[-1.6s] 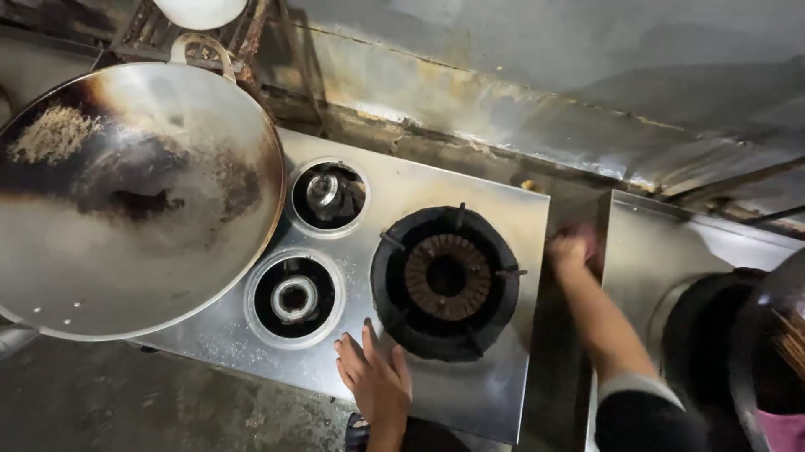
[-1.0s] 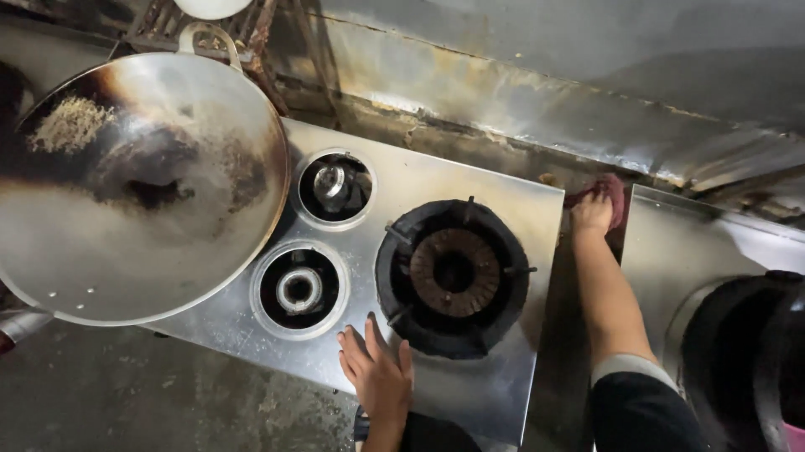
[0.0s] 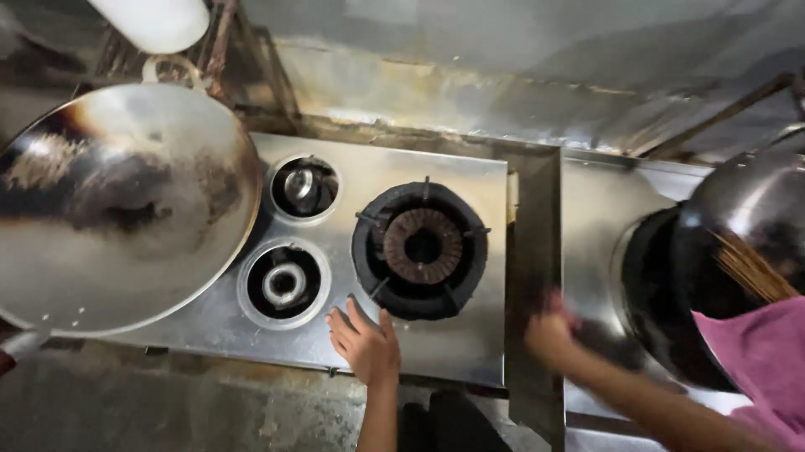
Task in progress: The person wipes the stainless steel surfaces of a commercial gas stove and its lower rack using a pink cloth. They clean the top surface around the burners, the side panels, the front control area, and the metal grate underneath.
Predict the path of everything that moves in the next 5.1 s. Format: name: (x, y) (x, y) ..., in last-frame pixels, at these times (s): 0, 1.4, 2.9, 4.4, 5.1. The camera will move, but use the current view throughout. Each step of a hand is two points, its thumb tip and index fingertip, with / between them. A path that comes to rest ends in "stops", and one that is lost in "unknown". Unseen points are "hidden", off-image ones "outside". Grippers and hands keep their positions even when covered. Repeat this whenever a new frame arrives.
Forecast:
dark pink wiping cloth: (557, 313) (555, 225) (525, 298) (524, 379) (528, 341)
right hand: (539, 326)/(541, 318) (534, 243)/(542, 244) (511, 291)/(514, 283) (503, 388)/(510, 376) (511, 337)/(514, 323)

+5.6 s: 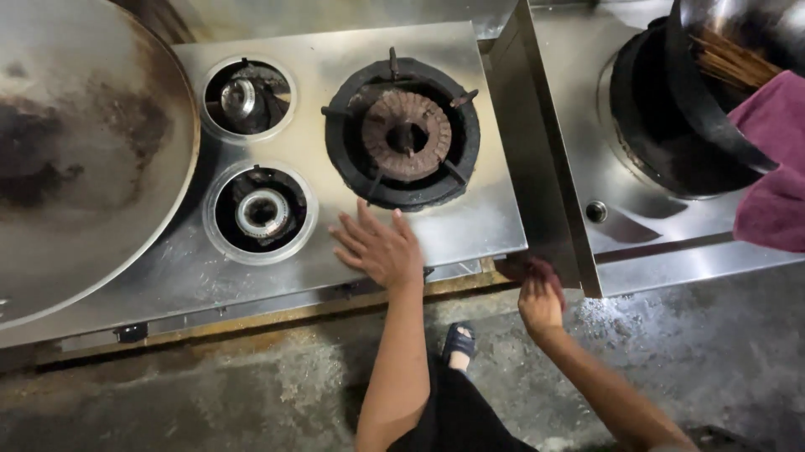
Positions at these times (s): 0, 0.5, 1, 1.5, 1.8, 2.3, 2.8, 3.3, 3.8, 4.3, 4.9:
dark pink wiping cloth: (535, 274) (542, 272) (540, 265) (553, 206) (546, 215) (530, 222) (549, 234) (563, 247) (525, 274) (519, 281) (513, 197)
right hand: (528, 284)/(525, 269) (533, 293)/(534, 273) (535, 280)/(541, 265) (540, 228)/(548, 199) (557, 246)/(551, 221) (515, 250)/(512, 230) (546, 254)/(548, 230) (564, 249)/(563, 229) (524, 280)/(523, 262) (505, 288)/(510, 279) (506, 236)/(519, 195)

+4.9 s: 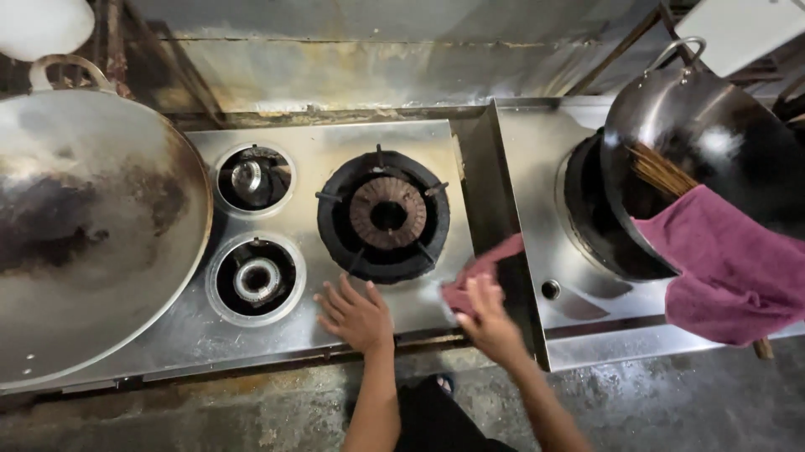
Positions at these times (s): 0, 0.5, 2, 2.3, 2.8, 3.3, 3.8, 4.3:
dark pink wiping cloth: (475, 279) (452, 169) (495, 264) (506, 208) (531, 365) (563, 352) (725, 329) (631, 339)
right hand: (468, 313)/(481, 277) (454, 174)/(453, 153) (487, 259)/(478, 246) (486, 222)/(483, 209) (520, 384)/(518, 378) (555, 369)/(559, 342) (711, 334)/(723, 313) (632, 351)/(617, 336)

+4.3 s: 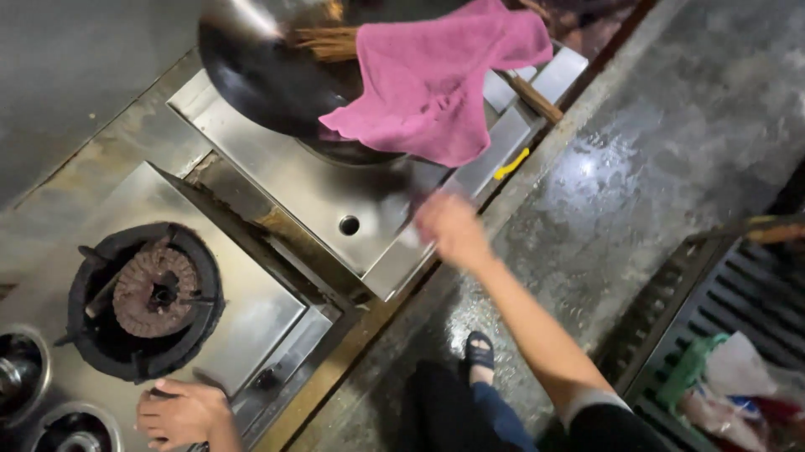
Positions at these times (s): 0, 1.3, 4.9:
dark pink wiping cloth: (428, 216) (432, 258) (431, 254)
left hand: (156, 379)/(154, 396) (155, 379)/(147, 394) (190, 366)/(158, 380)
right hand: (436, 226)/(417, 223) (439, 253)/(432, 253) (409, 278)/(416, 258)

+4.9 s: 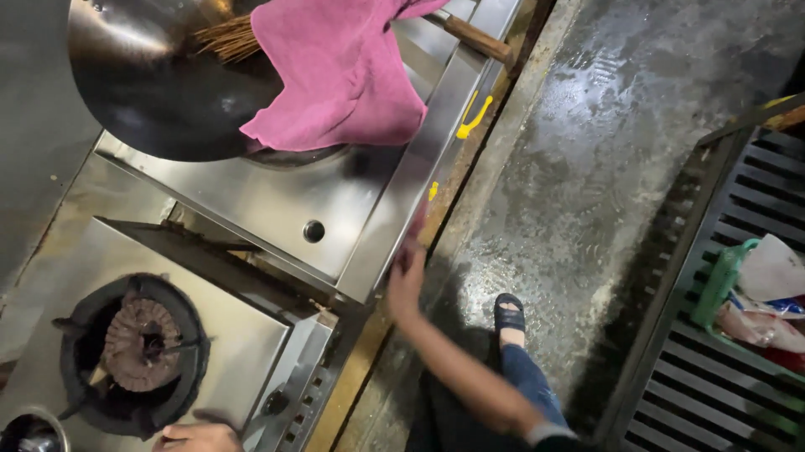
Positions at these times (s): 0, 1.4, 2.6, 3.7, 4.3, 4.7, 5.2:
dark pink wiping cloth: (413, 236) (459, 165) (486, 89) (484, 138) (403, 272) (424, 231) (402, 363)
left hand: (192, 410)/(165, 431) (401, 219)/(370, 202) (457, 132)/(418, 108) (465, 128)/(423, 108) (470, 272)/(444, 257) outside/(343, 450) outside
right hand: (396, 266)/(398, 244) (462, 165)/(466, 148) (489, 89)/(489, 72) (472, 130)/(472, 119) (411, 274)/(402, 265) (432, 225)/(434, 205) (401, 339)/(393, 332)

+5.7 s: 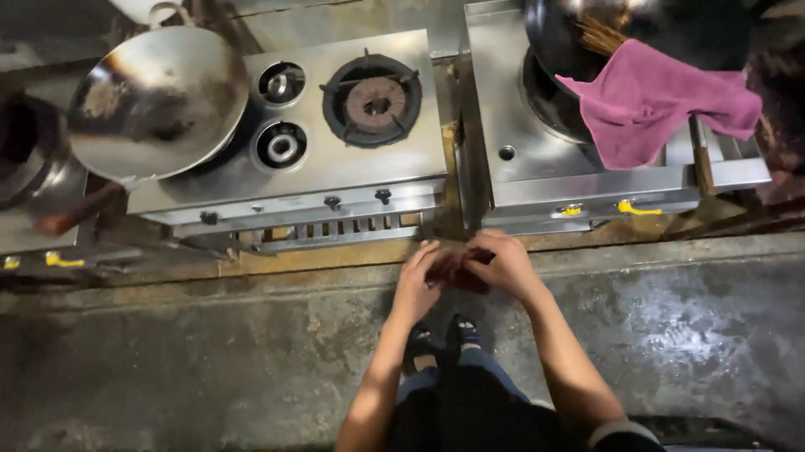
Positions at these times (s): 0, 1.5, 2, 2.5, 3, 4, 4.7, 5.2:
dark pink wiping cloth: (457, 267) (497, 239) (582, 205) (582, 223) (612, 212) (588, 221) (511, 230) (533, 228)
left hand: (443, 280)/(441, 247) (484, 217)/(494, 201) (509, 207)/(500, 181) (581, 200)/(577, 187) (486, 225)/(481, 212) (483, 230)/(474, 214) stops
right hand: (465, 262)/(465, 250) (580, 234)/(556, 239) (654, 204)/(665, 197) (576, 217)/(591, 202) (600, 213)/(608, 207) (615, 215)/(618, 207) (526, 221)/(522, 219) (541, 221)/(538, 217)

